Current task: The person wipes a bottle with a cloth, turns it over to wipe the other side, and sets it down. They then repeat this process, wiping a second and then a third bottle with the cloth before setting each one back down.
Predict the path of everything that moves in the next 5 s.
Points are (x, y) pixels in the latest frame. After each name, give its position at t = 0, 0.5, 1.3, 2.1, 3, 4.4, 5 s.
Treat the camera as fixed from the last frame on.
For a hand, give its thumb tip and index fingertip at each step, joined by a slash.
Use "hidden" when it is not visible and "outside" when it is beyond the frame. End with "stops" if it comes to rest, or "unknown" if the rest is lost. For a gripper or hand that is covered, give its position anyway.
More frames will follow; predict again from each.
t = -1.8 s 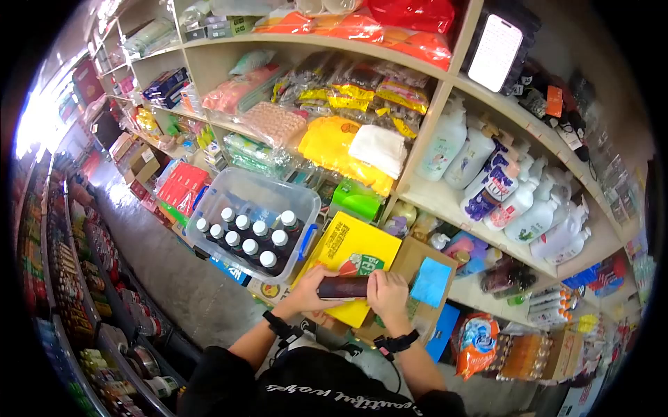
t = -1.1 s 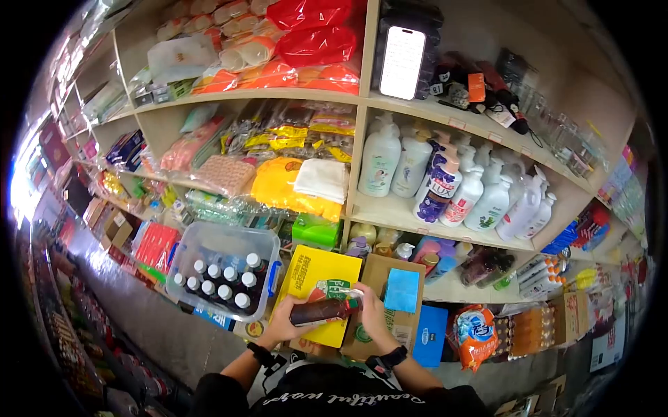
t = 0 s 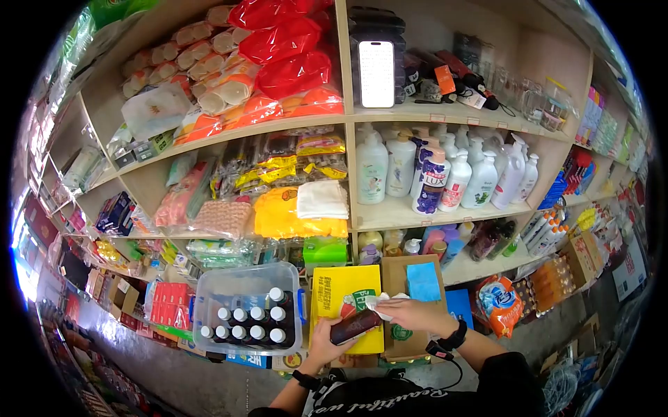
white wiping cloth: (380, 305) (380, 309) (384, 323) (377, 321) (352, 330) (359, 321) (338, 334)
left hand: (356, 340)/(340, 321) (356, 340)/(342, 320) (355, 342)/(346, 323) (355, 343)/(345, 320) (355, 343)/(329, 312) (356, 344)/(330, 312) (351, 341)/(337, 315)
right hand: (391, 321)/(378, 308) (384, 315)/(383, 308) (382, 333)/(382, 318) (370, 328)/(378, 317) (345, 339)/(354, 314) (355, 344)/(360, 315) (336, 347)/(332, 328)

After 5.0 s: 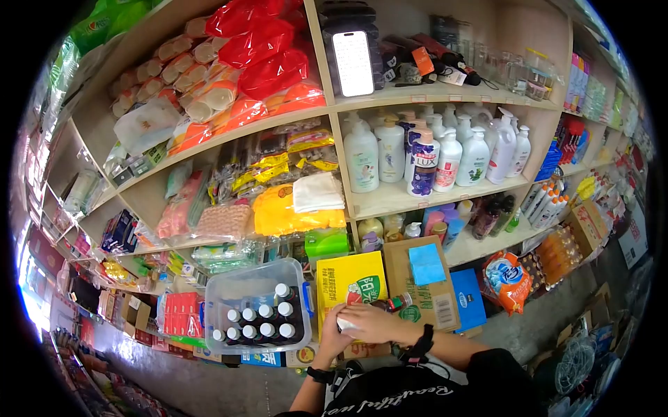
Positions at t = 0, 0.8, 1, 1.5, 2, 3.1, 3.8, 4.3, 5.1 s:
dark red sauce bottle with green cap: (371, 312) (372, 310) (374, 311) (363, 314) (364, 316) (367, 314) (377, 318) (390, 309) (388, 313)
white wiping cloth: (345, 323) (358, 322) (358, 323) (374, 312) (372, 312) (423, 280) (406, 307) (410, 296) (402, 295)
left hand: (360, 329)/(343, 305) (364, 331)/(347, 308) (365, 330)/(345, 307) (365, 330)/(331, 299) (365, 331)/(334, 302) (366, 329)/(347, 307) (379, 323)/(360, 309) (371, 306)/(363, 310) (374, 308)/(366, 312)
right hand: (344, 336)/(339, 317) (366, 127)/(372, 97) (352, 245)/(345, 217) (375, 313)/(376, 297) (376, 314)/(376, 299) (418, 273)/(418, 272) (407, 301)/(405, 293) (411, 291)/(415, 297) (403, 290)/(407, 294)

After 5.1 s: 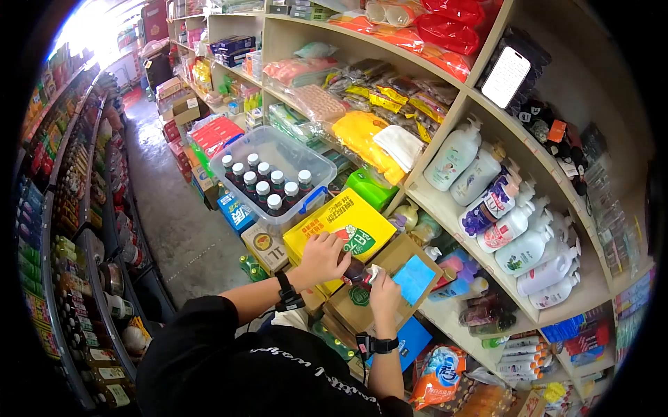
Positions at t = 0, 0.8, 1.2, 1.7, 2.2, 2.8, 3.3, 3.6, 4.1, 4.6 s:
white wiping cloth: (375, 274) (353, 272) (363, 280) (361, 283) (367, 280) (359, 283) (360, 284) (354, 290) (356, 303) (350, 291)
left hand: (348, 254)/(340, 249) (347, 254)/(339, 249) (347, 255)/(340, 247) (348, 253)/(341, 247) (347, 251)/(341, 247) (348, 254)/(342, 247) (351, 252)/(346, 245) (353, 252)/(350, 246) (355, 255)/(354, 249) (355, 252)/(355, 249)
right hand: (380, 271)/(378, 279) (358, 281)/(364, 256) (358, 292)/(374, 277) (350, 293)/(369, 256) (338, 300)/(368, 261) (359, 291)/(363, 283) (364, 282)/(374, 277) (353, 289)/(360, 293) (341, 299)/(343, 303) (349, 293)/(355, 295)

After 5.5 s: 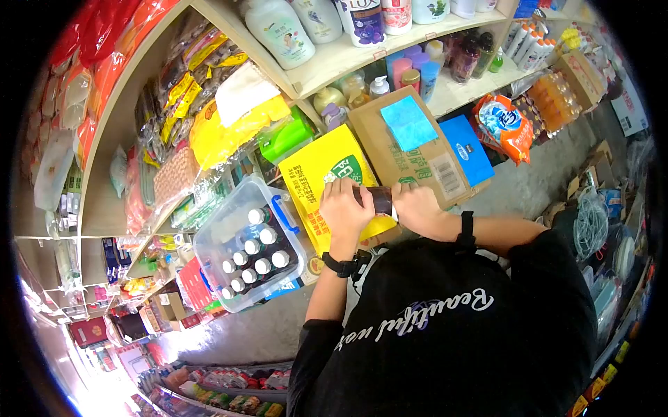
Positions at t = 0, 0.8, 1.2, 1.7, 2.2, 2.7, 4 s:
dark red sauce bottle with green cap: (376, 199) (375, 200) (375, 197) (375, 201) (365, 202) (370, 183) (362, 204)
white wiping cloth: (395, 208) (410, 207) (395, 205) (410, 209) (406, 215) (401, 183) (369, 203)
left hand: (359, 186)/(355, 188) (361, 191)/(354, 193) (360, 188)/(355, 190) (362, 187)/(351, 185) (376, 197)/(330, 206) (376, 203)/(354, 171) (356, 222)/(337, 209)
right hand: (402, 204)/(403, 196) (400, 216)/(404, 207) (396, 201)/(400, 193) (394, 225)/(399, 223) (396, 232)/(405, 208) (403, 225)/(392, 159) (370, 222)/(360, 185)

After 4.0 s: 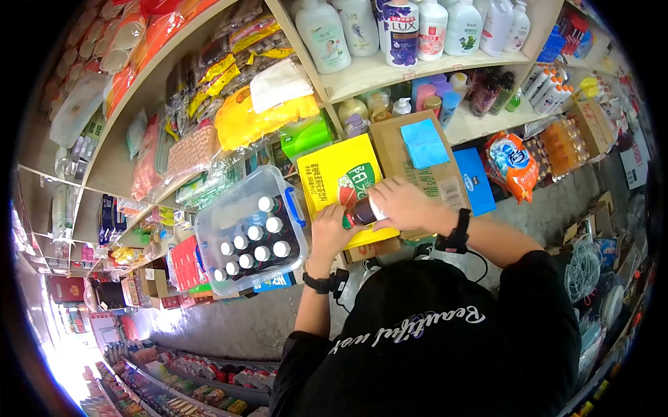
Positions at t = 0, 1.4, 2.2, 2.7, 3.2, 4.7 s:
dark red sauce bottle with green cap: (371, 210) (372, 206) (370, 207) (369, 194) (366, 214) (372, 211)
white wiping cloth: (378, 208) (393, 190) (372, 205) (396, 191) (384, 213) hidden
left hand: (362, 226)/(346, 211) (358, 217)/(340, 204) (370, 218)/(351, 209) (370, 225)/(355, 223) (358, 215)/(347, 203) (351, 229)/(337, 219)
right hand: (376, 227)/(372, 190) (393, 185)/(397, 185) (374, 196)/(382, 193) (392, 184)/(398, 181) (378, 218)/(380, 198) (344, 217)/(354, 211)

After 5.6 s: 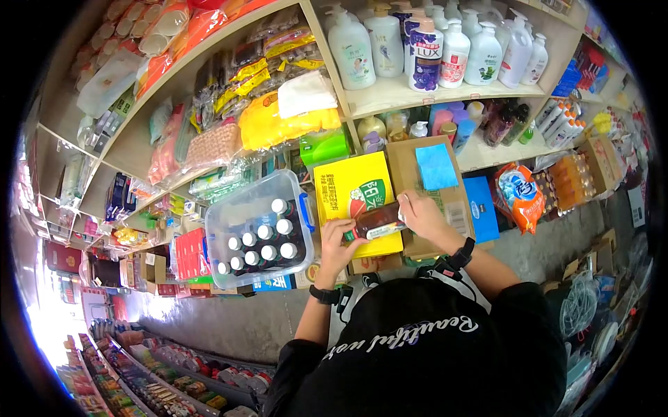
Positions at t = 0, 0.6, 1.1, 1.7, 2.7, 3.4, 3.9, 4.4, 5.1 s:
dark red sauce bottle with green cap: (376, 222) (385, 220) (376, 224) (381, 220) (370, 228) (362, 241) (370, 222) (378, 222) (383, 224)
white wiping cloth: (402, 214) (401, 215) (400, 215) (413, 196) (370, 224) (403, 234) (381, 224) (402, 221) (403, 227)
left hand: (366, 241)/(354, 226) (362, 241)/(348, 234) (357, 232)/(348, 219) (366, 242)/(353, 232) (367, 242)/(349, 231) (349, 231)/(342, 226) (378, 237)/(363, 209) (379, 239)/(369, 212) (379, 237)/(372, 213)
right hand: (400, 199)/(403, 202) (353, 225)/(364, 220) (399, 201)/(408, 208) (406, 198)/(417, 198) (367, 218)/(379, 215) (390, 207)/(399, 225) (382, 226)/(378, 202) (404, 225)/(403, 214) (401, 223)/(406, 219)

